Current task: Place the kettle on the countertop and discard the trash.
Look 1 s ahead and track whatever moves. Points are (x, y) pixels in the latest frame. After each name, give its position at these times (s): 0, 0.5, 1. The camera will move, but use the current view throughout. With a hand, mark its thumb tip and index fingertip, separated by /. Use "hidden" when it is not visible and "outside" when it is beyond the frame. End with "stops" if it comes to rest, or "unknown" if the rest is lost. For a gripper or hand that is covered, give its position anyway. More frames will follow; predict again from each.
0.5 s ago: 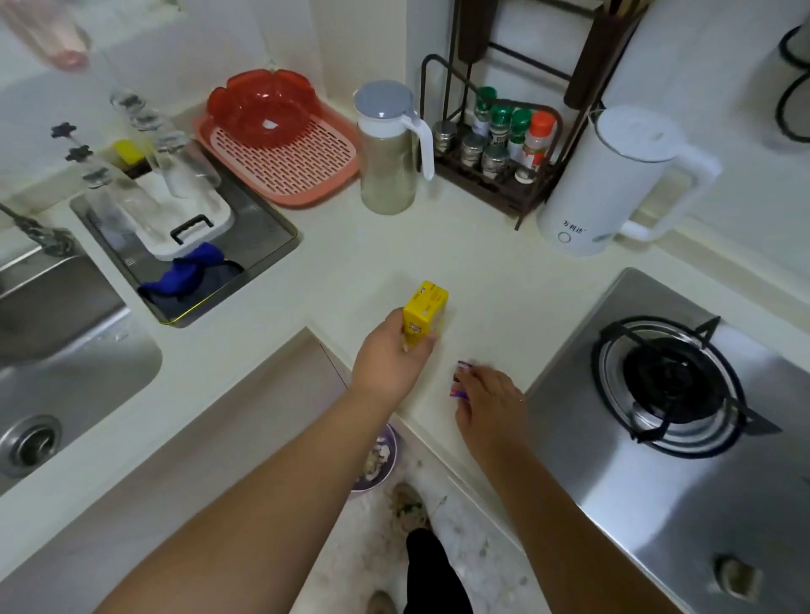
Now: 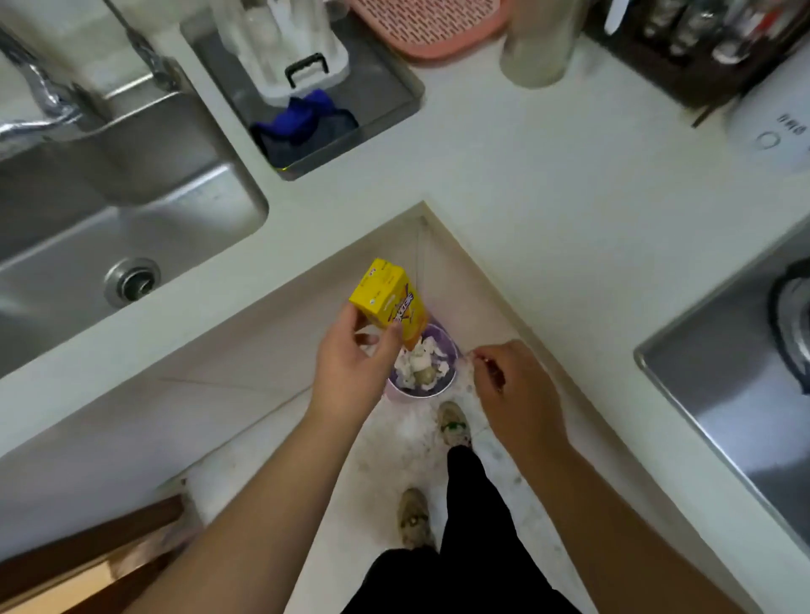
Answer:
yellow drink carton: (390, 301) (408, 366) (413, 361)
small purple and clear wrapper: (485, 366) (433, 369) (433, 366)
left hand: (396, 323)/(389, 310) (411, 375)/(403, 363) (403, 384)/(401, 372)
right hand: (479, 361)/(476, 357) (445, 366)/(442, 371) (433, 370)/(439, 365)

